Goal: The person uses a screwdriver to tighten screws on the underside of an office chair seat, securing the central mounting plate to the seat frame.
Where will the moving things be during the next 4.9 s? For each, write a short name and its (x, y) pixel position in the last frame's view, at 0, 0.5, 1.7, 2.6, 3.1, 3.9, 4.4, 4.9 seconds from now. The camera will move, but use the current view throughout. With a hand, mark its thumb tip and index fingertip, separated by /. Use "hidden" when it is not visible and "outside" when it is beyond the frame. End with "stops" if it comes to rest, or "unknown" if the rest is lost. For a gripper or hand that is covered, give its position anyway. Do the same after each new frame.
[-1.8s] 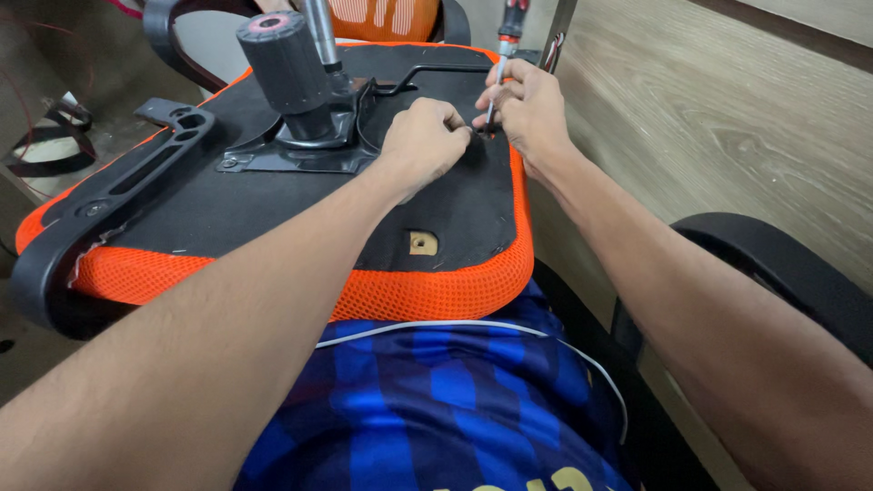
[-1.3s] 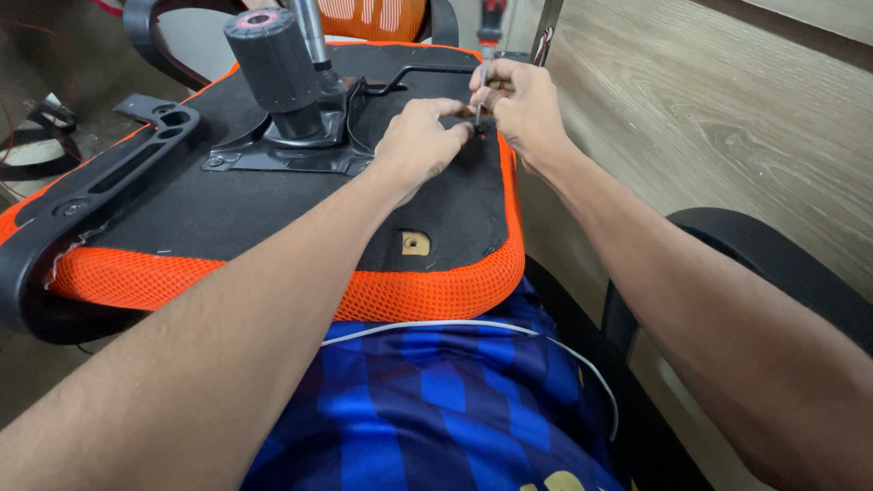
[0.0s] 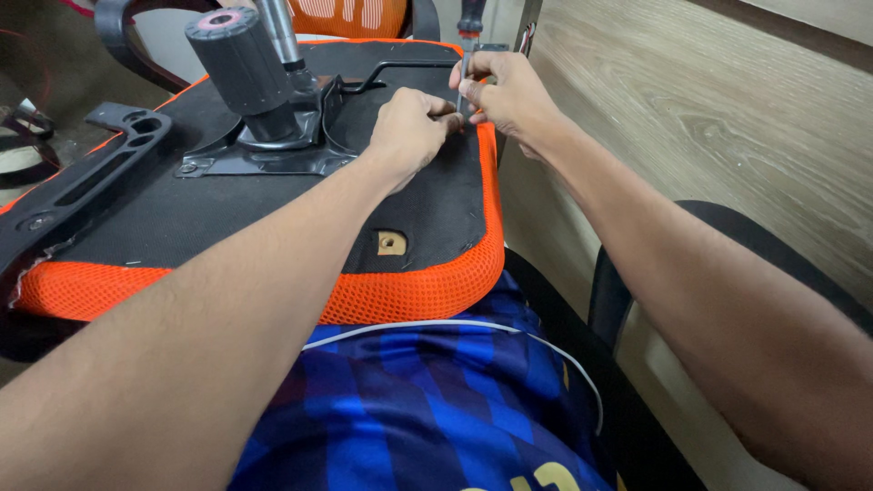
red and black screwdriver: (468, 41) (473, 47) (456, 38) (457, 37) (450, 34) (456, 39) stops
right hand: (461, 86)/(454, 88) (458, 18)/(478, 8) (460, 9)/(443, 0) (447, 16)/(463, 11) (427, 8)/outside (459, 18)/(458, 19) (451, 13)/(461, 9) (448, 8)/(458, 23)

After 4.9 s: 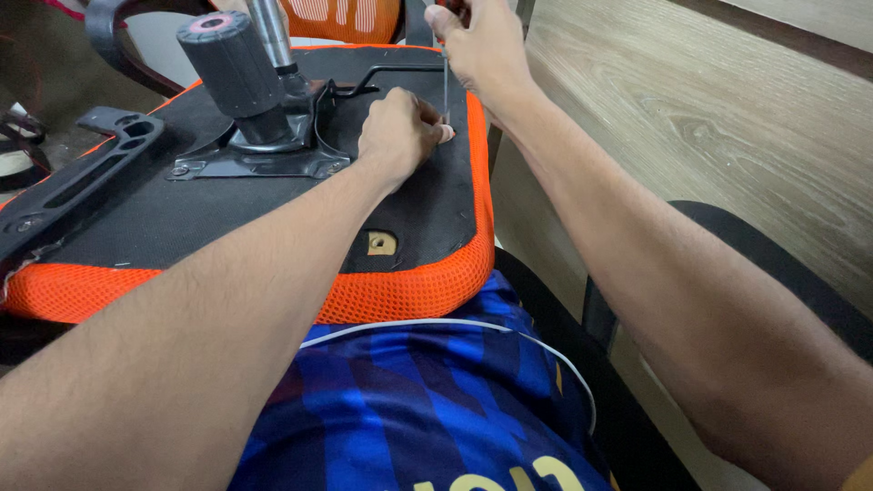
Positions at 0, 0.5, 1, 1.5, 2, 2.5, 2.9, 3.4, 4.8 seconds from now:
red and black screwdriver: (446, 44) (435, 43) (435, 41) (441, 44) (443, 43) (443, 44) (442, 46) (440, 43) (428, 43)
right hand: (438, 13)/(448, 27) (418, 13)/(433, 22) (435, 6)/(426, 5) (435, 11)/(432, 22) (439, 22)/(444, 31) (428, 15)/(441, 16) (442, 19)/(435, 26) (442, 30)/(434, 8) (423, 18)/(417, 34)

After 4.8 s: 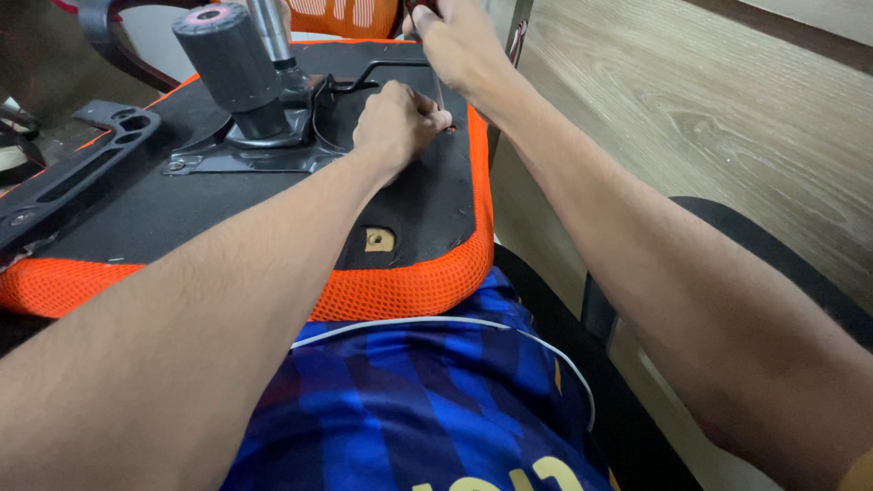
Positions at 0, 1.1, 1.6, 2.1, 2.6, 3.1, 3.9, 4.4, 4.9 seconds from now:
red and black screwdriver: (427, 38) (438, 42) (439, 41) (438, 41) (438, 42) (437, 44) (438, 43) (443, 7) (423, 10)
left hand: (445, 119)/(435, 117) (453, 119)/(441, 114) (452, 112)/(445, 109) (451, 113)/(442, 118) (447, 114)/(436, 110) (447, 112)/(444, 117) (447, 113)/(438, 112) (445, 112)/(444, 99) (445, 112)/(447, 107)
right hand: (422, 12)/(416, 29) (434, 1)/(427, 22) (447, 12)/(435, 11) unknown

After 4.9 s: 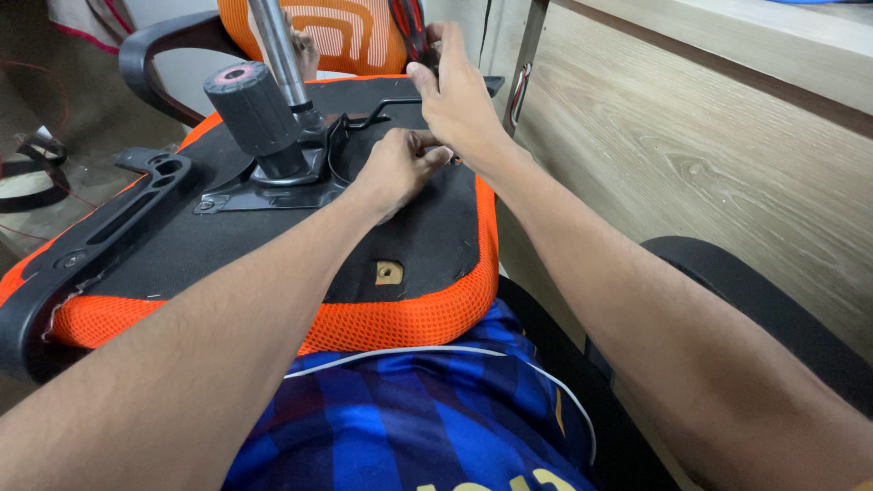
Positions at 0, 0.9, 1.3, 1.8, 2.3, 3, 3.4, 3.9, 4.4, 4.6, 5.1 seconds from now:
right hand: (415, 66)/(428, 32) (416, 68)/(424, 48) (427, 73)/(436, 56) (410, 74)/(427, 54) (433, 70)/(433, 47) (422, 77)/(426, 66) (414, 69)/(428, 63) (436, 69)/(429, 64) (437, 70)/(429, 74) (432, 64)/(433, 43) (421, 69)/(431, 66)

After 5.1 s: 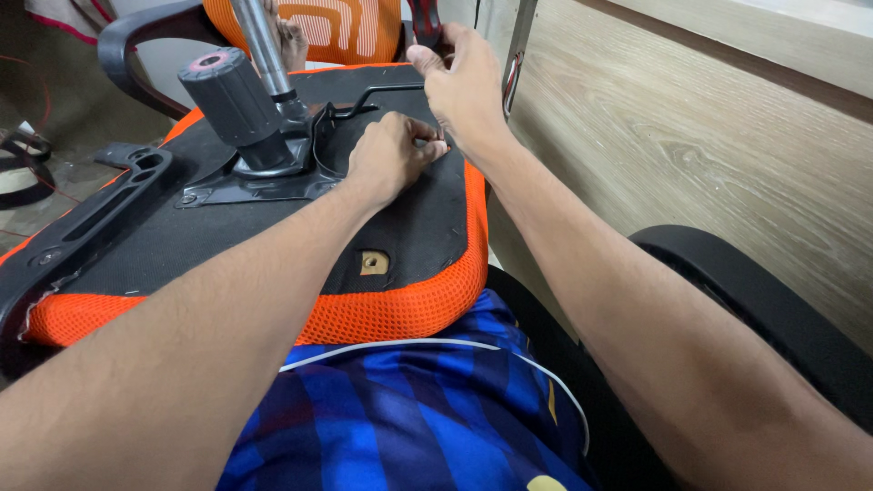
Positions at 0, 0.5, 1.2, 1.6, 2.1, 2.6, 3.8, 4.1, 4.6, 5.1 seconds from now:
red and black screwdriver: (430, 46) (427, 42) (421, 56) (428, 45) (426, 44) (435, 39) (452, 40) (446, 41) (443, 48) (424, 44)
right hand: (415, 52)/(426, 49) (419, 46)/(424, 29) (427, 48)/(407, 40) (421, 44)/(426, 40) (424, 45)/(430, 41) (427, 50)/(435, 34) (435, 38)/(451, 43) (444, 43)/(446, 27) (438, 44)/(442, 33) (414, 48)/(431, 49)

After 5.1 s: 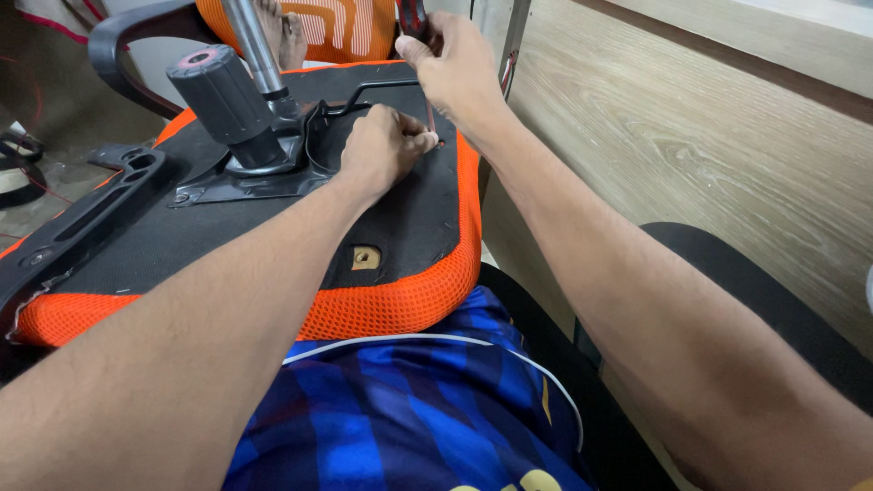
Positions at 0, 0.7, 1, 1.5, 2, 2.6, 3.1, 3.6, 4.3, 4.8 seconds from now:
red and black screwdriver: (416, 41) (423, 39) (424, 42) (425, 41) (433, 41) (441, 40) (434, 38) (420, 41) (425, 42) (434, 41)
right hand: (406, 44)/(423, 46) (417, 43)/(419, 32) (408, 38)/(421, 20) (415, 42)/(420, 5) (433, 38)/(434, 7) (425, 37)/(444, 26) (426, 39)/outside (414, 38)/(414, 0) (417, 42)/(421, 15) (424, 45)/(435, 38)

